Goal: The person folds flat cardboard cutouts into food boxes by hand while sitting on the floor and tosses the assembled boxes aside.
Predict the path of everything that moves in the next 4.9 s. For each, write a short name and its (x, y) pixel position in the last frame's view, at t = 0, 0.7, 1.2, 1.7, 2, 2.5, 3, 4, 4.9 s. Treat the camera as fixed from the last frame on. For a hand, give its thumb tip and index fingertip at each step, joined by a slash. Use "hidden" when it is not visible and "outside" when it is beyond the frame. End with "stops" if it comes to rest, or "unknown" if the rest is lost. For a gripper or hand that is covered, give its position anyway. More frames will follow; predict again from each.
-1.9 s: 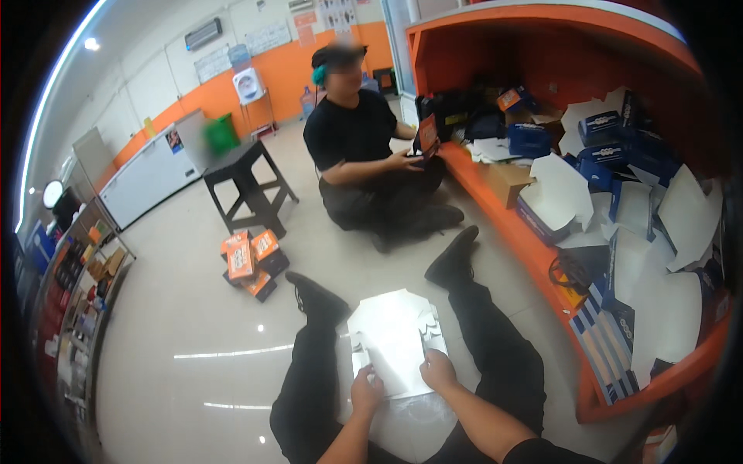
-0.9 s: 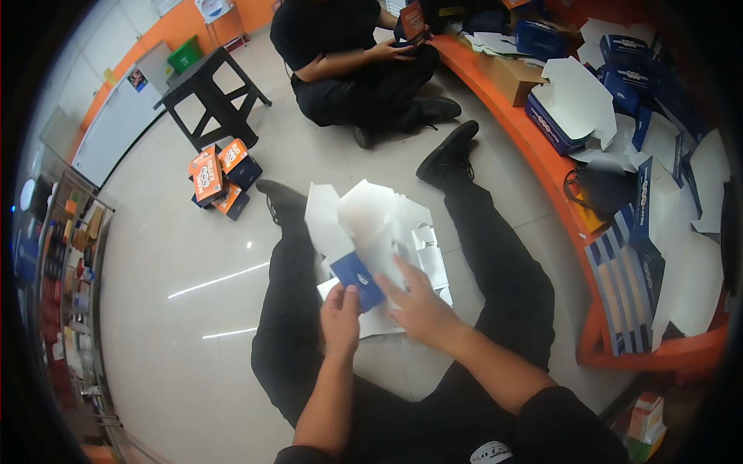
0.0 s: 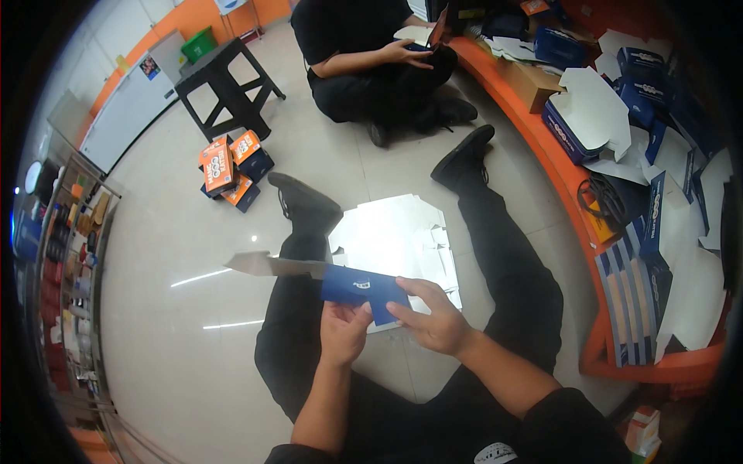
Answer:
blue and white cardboard food box: (348, 288) (357, 300) (403, 279) (399, 298) (404, 299) (406, 304) (377, 303) (392, 310) (397, 294)
left hand: (371, 303)/(355, 276) (390, 311)/(384, 292) (404, 342)/(408, 331) (379, 307)/(382, 296) (379, 305)/(385, 296) (384, 328)/(379, 288) (379, 326)/(382, 321) (376, 332)/(378, 314) (366, 343)/(382, 338)
right hand: (401, 319)/(388, 306) (399, 317)/(391, 301) (455, 244)/(451, 240) (406, 302)/(408, 286) (395, 315)/(392, 302) (420, 307)/(415, 293) (400, 321)/(398, 316) (399, 332)/(396, 332) (501, 215)/(518, 195)

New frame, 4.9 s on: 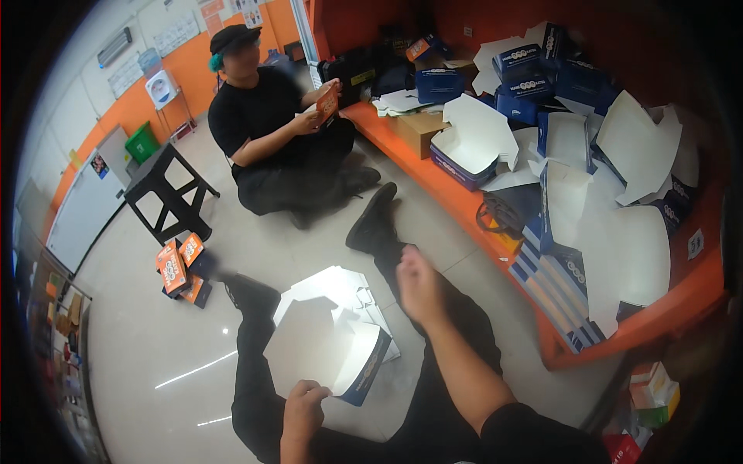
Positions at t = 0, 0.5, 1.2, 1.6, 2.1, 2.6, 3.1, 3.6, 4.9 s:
blue and white cardboard food box: (329, 351) (314, 338) (314, 367) (318, 358) (323, 359) (331, 328) (620, 45) (620, 45) hidden
blue and white cardboard food box: (342, 290) (342, 290) (342, 290) (342, 290) (342, 290) (342, 290) (342, 290) (321, 328) (256, 364)
left hand: (318, 397)/(329, 390) (323, 385)/(320, 370) (331, 389)/(322, 372) (335, 397)/(322, 380) (339, 395)/(331, 378) (328, 387)/(289, 362) (322, 377)/(303, 361) (335, 370)/(310, 360) (319, 352)/(324, 348)
right hand: (398, 263)/(412, 240) (344, 330)/(359, 289) (339, 345)/(329, 331) (340, 366)/(338, 348) (345, 369)/(341, 356) (380, 342)/(363, 313) (400, 257)/(410, 233) (382, 338)/(385, 319) (342, 381)/(316, 361)

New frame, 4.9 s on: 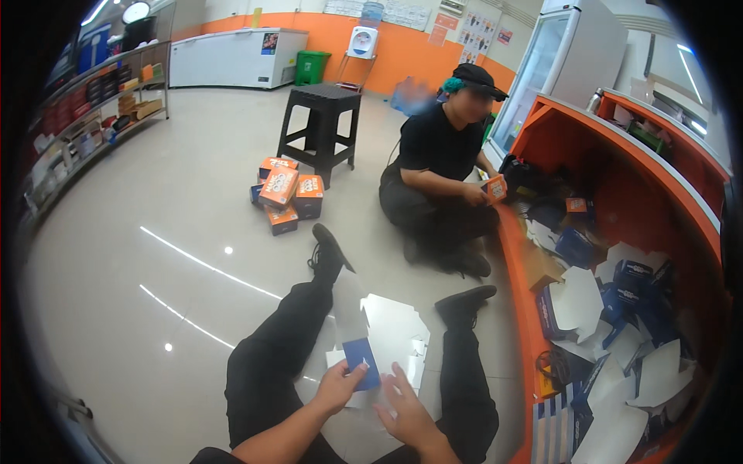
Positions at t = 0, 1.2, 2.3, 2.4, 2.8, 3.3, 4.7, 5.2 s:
blue and white cardboard food box: (352, 342) (363, 344) (387, 376) (386, 377) (377, 382) (375, 382) (382, 370) (385, 372)
left hand: (365, 363)/(368, 363) (374, 385)/(383, 374) (360, 408)/(376, 404) (369, 397)/(380, 393) (364, 381)/(367, 378) (369, 388)/(373, 377) (361, 395)/(359, 389) (357, 390)/(357, 390)
right hand: (378, 401)/(382, 373) (374, 398)/(381, 383) (447, 359)/(425, 362) (440, 362)/(440, 357) (395, 393)/(400, 377) (388, 389)/(392, 383) (379, 401)/(379, 396) (379, 399)/(376, 395)

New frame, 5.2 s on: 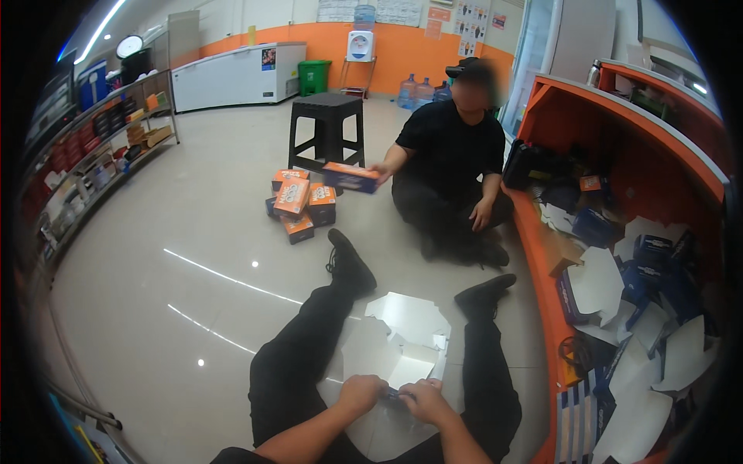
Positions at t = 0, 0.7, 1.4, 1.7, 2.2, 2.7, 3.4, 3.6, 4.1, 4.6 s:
blue and white cardboard food box: (392, 363) (396, 364) (406, 350) (405, 343) (420, 354) (417, 358) (410, 369) (408, 370) (400, 371) (661, 274)
left hand: (380, 387)/(381, 387) (378, 381)/(382, 379) (396, 388)/(405, 369) (392, 381)/(395, 355) (399, 383)/(393, 354) (396, 381)/(373, 339) (387, 398)/(399, 380) (390, 396)/(400, 381) (385, 397)/(398, 381) (385, 385)/(386, 347)
right hand: (401, 394)/(399, 390) (397, 396)/(395, 392) (404, 382)/(408, 370) (454, 359)/(464, 349) (476, 353)/(468, 344) (451, 361)/(449, 358) (411, 382)/(420, 369) (416, 375)/(424, 366) (399, 391)/(408, 367) (659, 313)/(673, 308)

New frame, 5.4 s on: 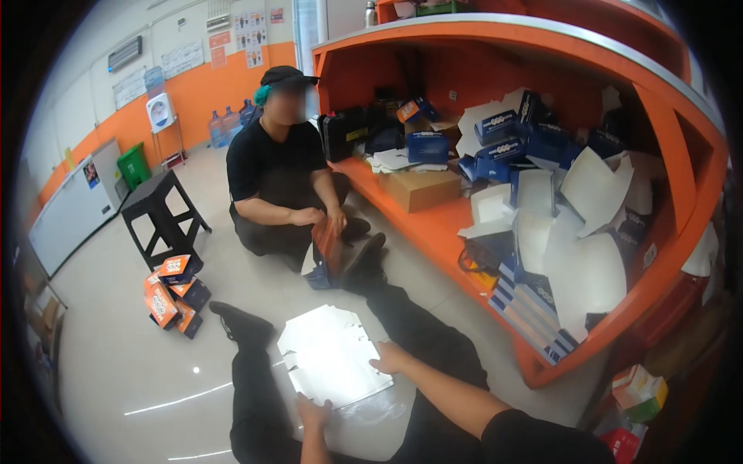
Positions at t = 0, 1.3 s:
left hand: (331, 398)/(297, 390) (305, 396)/(296, 393)

